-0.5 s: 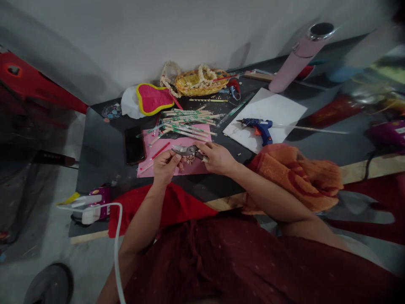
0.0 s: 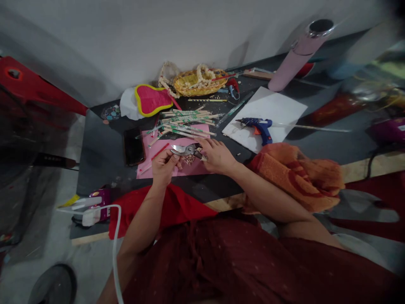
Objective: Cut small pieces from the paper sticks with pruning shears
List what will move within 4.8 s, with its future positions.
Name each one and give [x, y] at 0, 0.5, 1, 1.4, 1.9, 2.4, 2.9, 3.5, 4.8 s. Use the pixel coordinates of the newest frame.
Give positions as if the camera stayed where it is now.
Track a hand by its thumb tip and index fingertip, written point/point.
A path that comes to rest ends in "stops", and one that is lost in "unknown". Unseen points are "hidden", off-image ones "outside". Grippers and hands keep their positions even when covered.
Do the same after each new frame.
right hand: [204, 157]/[195, 140] [204, 157]/[197, 151] [203, 158]/[195, 150] [203, 158]/[195, 150] [203, 158]/[195, 150] [201, 161]/[193, 140] [202, 160]/[195, 144] [203, 158]/[194, 140] [202, 160]/[194, 145]

